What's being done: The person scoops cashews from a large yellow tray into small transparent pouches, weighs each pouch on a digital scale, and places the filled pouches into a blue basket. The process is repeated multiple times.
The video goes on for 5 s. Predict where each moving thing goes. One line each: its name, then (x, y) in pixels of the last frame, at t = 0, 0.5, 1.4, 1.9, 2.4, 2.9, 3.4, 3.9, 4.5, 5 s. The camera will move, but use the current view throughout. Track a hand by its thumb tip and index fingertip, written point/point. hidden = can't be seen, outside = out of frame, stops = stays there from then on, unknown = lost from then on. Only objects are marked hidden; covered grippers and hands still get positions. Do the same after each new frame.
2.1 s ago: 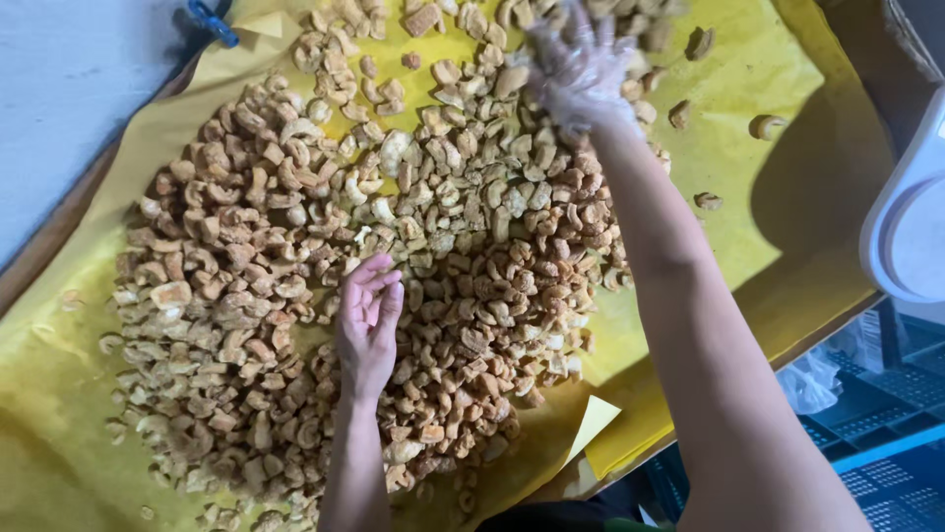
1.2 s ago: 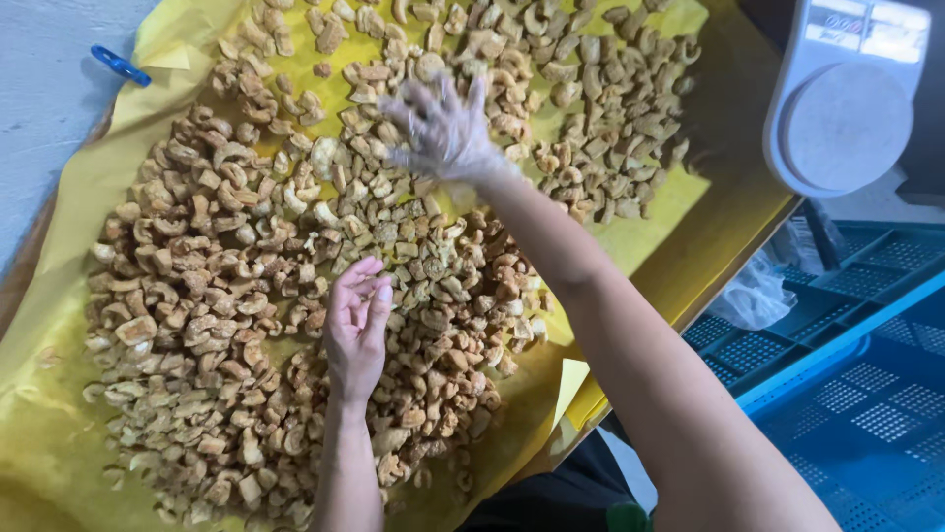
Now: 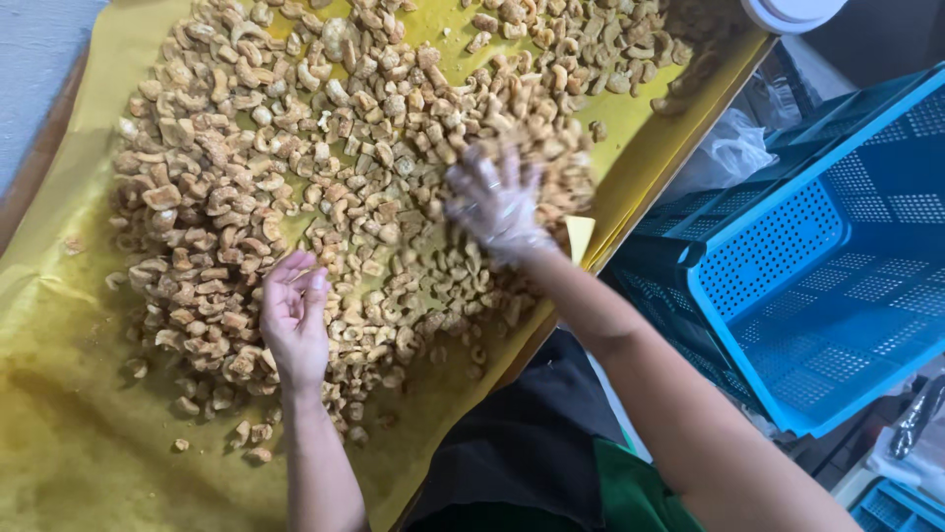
pile of cashews: (376, 192) (391, 188) (446, 168) (443, 171) (421, 198) (420, 206) (443, 168) (448, 170) (443, 181) (401, 207)
left hand: (320, 276)/(302, 252) (287, 304)/(270, 285) (253, 335)/(236, 317) (203, 443)/(187, 425) (218, 424)/(204, 402) (221, 464)/(201, 449) outside outside/(141, 528) (169, 480)/(154, 458) (187, 485)/(172, 463)
right hand: (443, 203)/(442, 159) (417, 174)/(414, 122) (198, 176)/(200, 113) (123, 318)/(88, 271) (315, 418)/(291, 369) (408, 402)/(399, 343) (259, 419)/(236, 375) (161, 322)/(168, 271) (270, 378)/(248, 335) (453, 227)/(480, 193)

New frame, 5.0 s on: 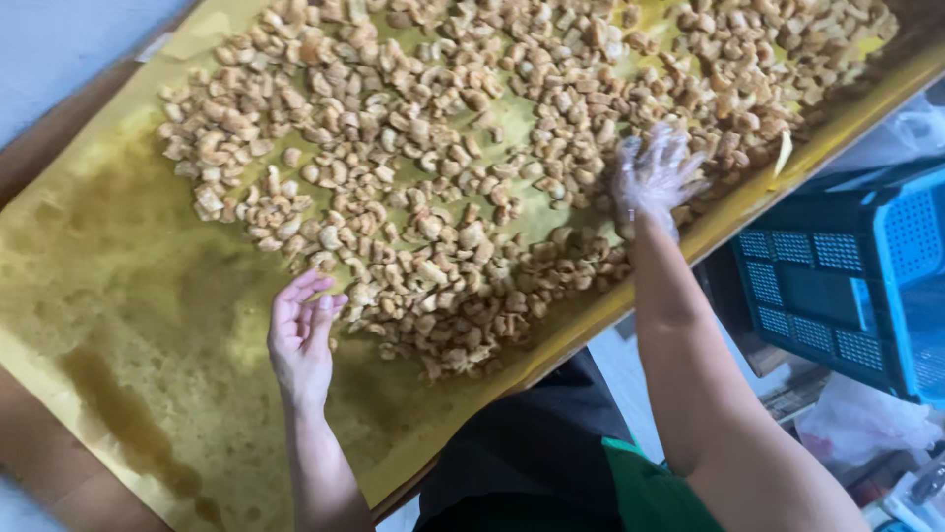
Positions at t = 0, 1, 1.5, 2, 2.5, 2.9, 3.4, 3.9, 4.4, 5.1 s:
pile of cashews: (487, 155) (448, 151) (427, 125) outside stops
left hand: (325, 299)/(312, 275) (474, 201)/(463, 177) (504, 195)/(493, 170) (733, 259)/(731, 210) (940, 356)/(938, 311) outside outside outside outside outside
right hand: (612, 144)/(647, 117) (624, 104)/(651, 66) (629, 147)/(658, 118) (821, 335)/(813, 283) outside/(922, 402) outside outside outside outside outside

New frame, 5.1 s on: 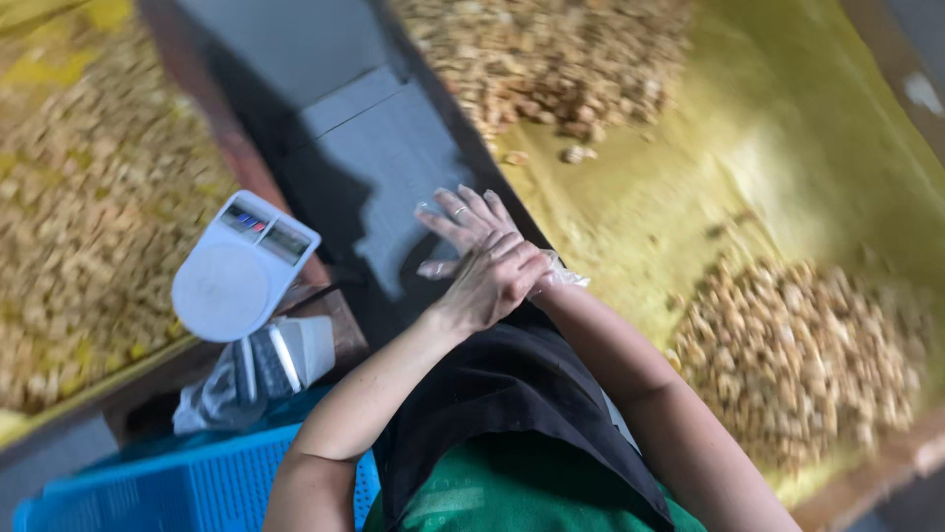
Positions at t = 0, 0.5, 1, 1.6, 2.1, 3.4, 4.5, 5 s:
transparent pouch with silver back: hidden hidden hidden (303, 377) (332, 400) (458, 275) outside outside
left hand: (539, 277)/(550, 260) (262, 349)/(256, 352) (284, 359)/(310, 342) (302, 372)/(311, 371) (354, 400)/(347, 411) (439, 219)/(447, 243) (468, 8)/outside outside
right hand: (437, 270)/(428, 216) (290, 197)/(278, 187) (225, 238)/(211, 236) (196, 228)/(193, 236) (168, 249)/(167, 260) (442, 230)/(437, 225) outside outside

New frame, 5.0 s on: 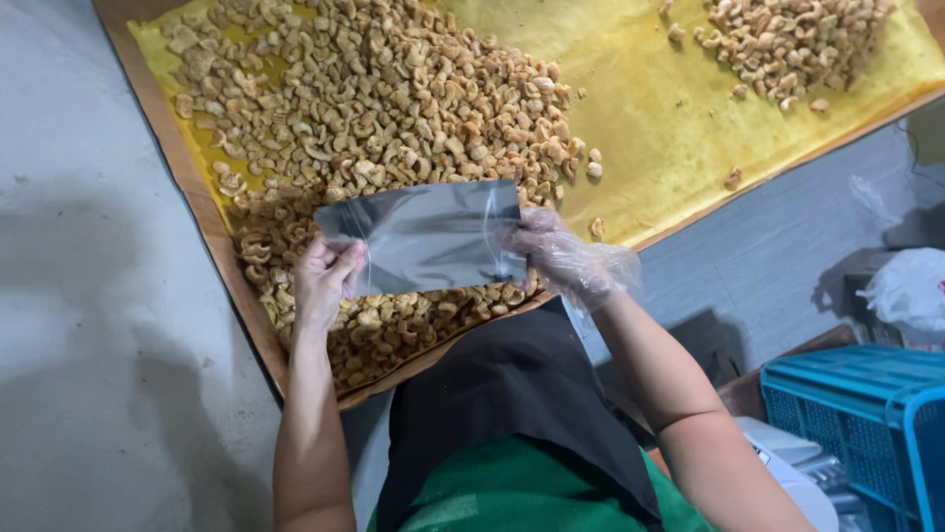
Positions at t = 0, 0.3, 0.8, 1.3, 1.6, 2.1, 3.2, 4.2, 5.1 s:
transparent pouch with silver back: (421, 236) (470, 212) (493, 172) (487, 181) (477, 187) (501, 188) (386, 226) (421, 240) (521, 182)
left hand: (357, 244)/(359, 241) (361, 234)/(378, 221) (385, 209)/(408, 188) (412, 220)/(384, 187) (404, 209)/(391, 201) (400, 204)/(413, 210) (359, 255)/(359, 213) (400, 266)/(391, 228) (530, 198)/(490, 160)
right hand: (504, 245)/(487, 234) (558, 205)/(552, 199) (580, 159)/(564, 159) (565, 171)/(549, 173) (547, 188)/(538, 191) (590, 175)/(585, 184) (506, 288)/(470, 258) (550, 157)/(515, 177) (609, 92)/(575, 102)

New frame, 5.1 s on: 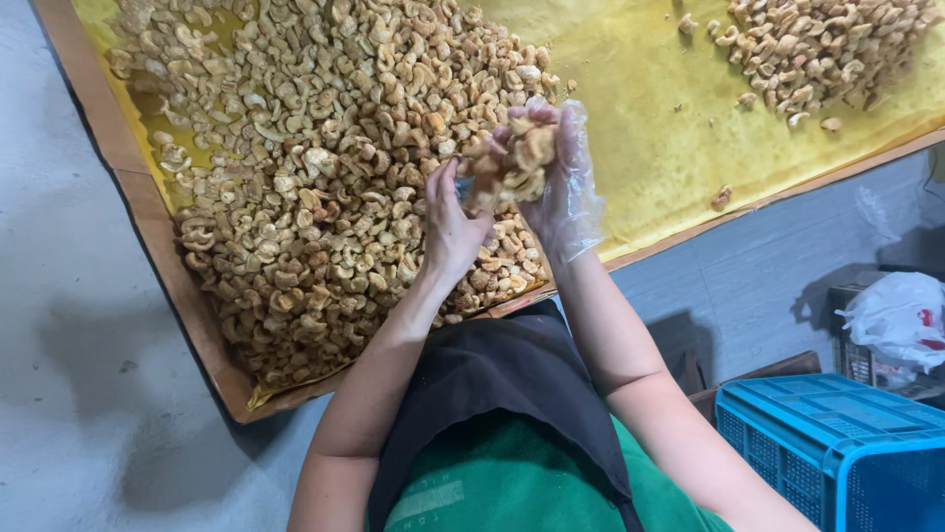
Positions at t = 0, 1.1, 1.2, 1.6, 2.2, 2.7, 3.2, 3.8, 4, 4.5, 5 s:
transparent pouch with silver back: (484, 185) (498, 191) (483, 209) (399, 224) (411, 237) (483, 185) (467, 178) (407, 187) (382, 212) (388, 226) (437, 226)
left hand: (493, 203)/(451, 158) (479, 203)/(482, 166) (460, 224)/(467, 184) (374, 268)/(363, 209) (396, 268)/(378, 214) (488, 216)/(451, 155) (463, 211)/(446, 160) (392, 205)/(383, 157) (378, 222)/(364, 170) (370, 255)/(362, 203) (413, 255)/(423, 192)
right hand: (575, 111)/(538, 116) (644, 71)/(617, 77) (643, 78)/(634, 81) (572, 115)/(559, 138) (531, 132)/(492, 153) (524, 125)/(497, 93) (516, 131)/(534, 105) (533, 108)/(542, 90) (590, 148)/(594, 137) (536, 227)/(541, 189) (554, 227)/(553, 205)

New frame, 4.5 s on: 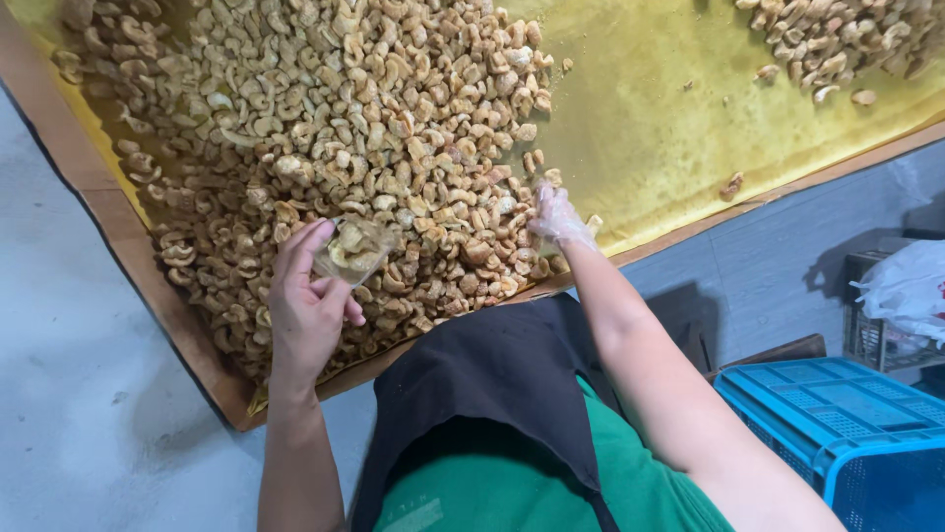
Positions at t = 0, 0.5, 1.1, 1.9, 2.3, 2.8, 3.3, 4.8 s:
transparent pouch with silver back: (357, 248) (401, 261) (441, 224) (397, 272) (392, 271) (417, 247) (465, 311) outside
left hand: (340, 281)/(327, 227) (377, 295)/(383, 228) (424, 249)/(429, 196) (373, 299)/(380, 246) (376, 300)/(374, 247) (400, 274)/(403, 220) (436, 322)/(471, 293) outside
right hand: (526, 220)/(532, 177) (546, 218)/(545, 193) (483, 254)/(458, 228) (533, 167)/(549, 111) (518, 159)/(523, 154) (450, 266)/(443, 247) (572, 319)/(578, 308) outside

